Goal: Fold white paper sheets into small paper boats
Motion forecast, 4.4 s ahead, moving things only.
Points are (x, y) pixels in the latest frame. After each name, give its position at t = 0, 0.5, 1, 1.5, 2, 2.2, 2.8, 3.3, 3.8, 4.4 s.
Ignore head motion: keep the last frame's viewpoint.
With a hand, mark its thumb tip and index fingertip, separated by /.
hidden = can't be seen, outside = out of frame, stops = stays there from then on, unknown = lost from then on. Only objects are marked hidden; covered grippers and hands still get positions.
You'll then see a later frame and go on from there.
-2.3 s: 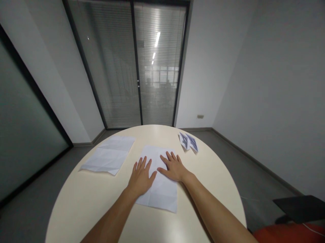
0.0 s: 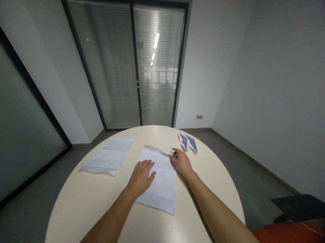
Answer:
white paper sheet: (158, 175) (154, 174) (152, 140) (152, 171) (158, 184) (159, 184) (160, 195) (160, 198) (157, 192) (154, 174)
left hand: (154, 171)/(155, 164) (151, 169)/(153, 164) (126, 153)/(130, 147) (146, 165)/(145, 154) (151, 184)/(157, 171) (155, 186)/(159, 173) (155, 175)/(154, 163) (155, 174)/(153, 161) (151, 168)/(150, 159) (150, 167)/(149, 159)
right hand: (172, 156)/(172, 149) (175, 150)/(174, 150) (176, 149)/(173, 147) (172, 156)/(166, 159) (160, 167)/(157, 159) (162, 166)/(161, 157) (159, 174)/(157, 162) (157, 170)/(158, 158) (155, 176)/(156, 160) (155, 170)/(155, 159)

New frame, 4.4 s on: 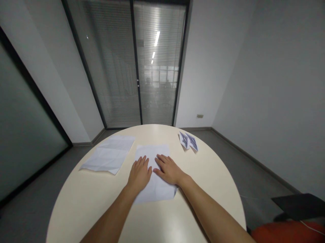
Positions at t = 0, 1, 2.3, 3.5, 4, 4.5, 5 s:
white paper sheet: (153, 173) (151, 160) (154, 157) (152, 153) (151, 153) (151, 155) (152, 157)
left hand: (150, 167)/(148, 159) (148, 165)/(148, 157) (155, 178)/(155, 164) (149, 171)/(150, 165) (142, 160)/(143, 161) (141, 157)/(141, 157) (138, 155)/(139, 155)
right hand: (154, 170)/(155, 159) (151, 179)/(150, 162) (159, 166)/(157, 158) (164, 164)/(162, 166) (165, 158)/(164, 158) (166, 154)/(167, 155) (168, 154)/(169, 155)

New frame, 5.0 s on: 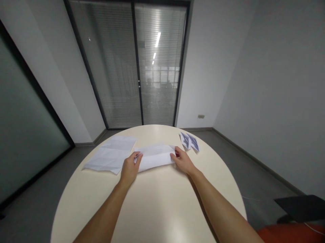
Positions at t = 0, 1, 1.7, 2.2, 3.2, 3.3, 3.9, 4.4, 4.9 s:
white paper sheet: (155, 157) (156, 163) (157, 168) (159, 167) (155, 165) (154, 165) (158, 162) (156, 161) (156, 160)
left hand: (142, 154)/(142, 155) (141, 157)/(137, 151) (154, 169)/(151, 159) (154, 169)/(152, 160) (148, 165)/(147, 157) (148, 165)/(149, 157) (158, 175)/(158, 164) (157, 172)/(154, 161) (154, 170)/(157, 167)
right hand: (171, 154)/(172, 155) (171, 153)/(171, 148) (163, 161)/(159, 152) (164, 162)/(166, 153) (158, 173)/(157, 159) (158, 175)/(156, 160) (164, 165)/(159, 160) (161, 175)/(157, 164) (161, 170)/(158, 166)

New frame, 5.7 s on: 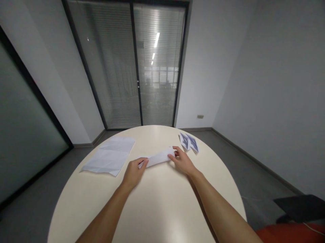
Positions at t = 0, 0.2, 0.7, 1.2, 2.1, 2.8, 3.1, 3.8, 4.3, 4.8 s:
white paper sheet: (157, 159) (158, 156) (158, 167) (162, 176) (161, 174) (156, 168) (153, 164) stops
left hand: (148, 160)/(150, 160) (147, 158)/(149, 158) (146, 156)/(146, 153) (156, 179)/(161, 168) (157, 175)/(157, 164) (149, 168)/(147, 160) (147, 165)/(144, 159) (147, 167)/(148, 160) (148, 167)/(150, 161) (154, 174)/(155, 166)
right hand: (169, 155)/(170, 149) (170, 153)/(170, 149) (173, 148)/(173, 146) (170, 156)/(168, 152) (165, 164)/(160, 160) (160, 169)/(157, 161) (154, 179)/(153, 163) (156, 178)/(159, 158) (156, 188)/(155, 162) (158, 176)/(158, 159)

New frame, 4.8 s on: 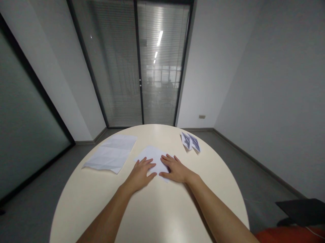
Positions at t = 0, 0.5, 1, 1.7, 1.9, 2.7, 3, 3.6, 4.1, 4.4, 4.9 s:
left hand: (155, 173)/(156, 165) (153, 172)/(153, 163) (155, 173)/(153, 163) (156, 174)/(153, 163) (156, 173)/(153, 163) (157, 174)/(153, 163) (156, 173)/(154, 164) (156, 171)/(153, 164) (151, 166)/(153, 167) (151, 168)/(154, 164) (154, 169)/(157, 166)
right hand: (159, 175)/(159, 158) (161, 183)/(158, 161) (162, 182)/(158, 162) (163, 183)/(159, 163) (165, 183)/(161, 163) (166, 182)/(163, 164) (166, 182)/(163, 165) (165, 181)/(164, 168) (167, 163)/(166, 165) (169, 160)/(166, 157) (156, 171)/(156, 161)

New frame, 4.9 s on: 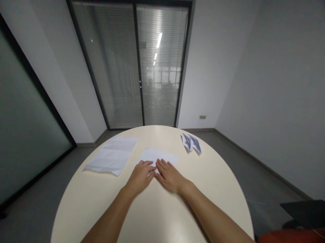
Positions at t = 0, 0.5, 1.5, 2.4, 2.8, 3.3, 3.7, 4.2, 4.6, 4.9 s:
left hand: (154, 171)/(158, 168) (159, 178)/(165, 176) (156, 177)/(162, 172) (160, 183)/(164, 179) (160, 184)/(166, 179) (162, 185)/(167, 178) (159, 181)/(162, 176) (159, 178)/(161, 174) (155, 181)/(158, 175) (153, 180)/(158, 175)
right hand: (156, 173)/(156, 163) (164, 169)/(160, 160) (171, 166)/(167, 157) (164, 167)/(160, 161) (170, 163)/(166, 158) (166, 165)/(163, 161) (166, 166)/(162, 162) (162, 173)/(159, 161) (161, 177)/(160, 161) (161, 178)/(160, 162)

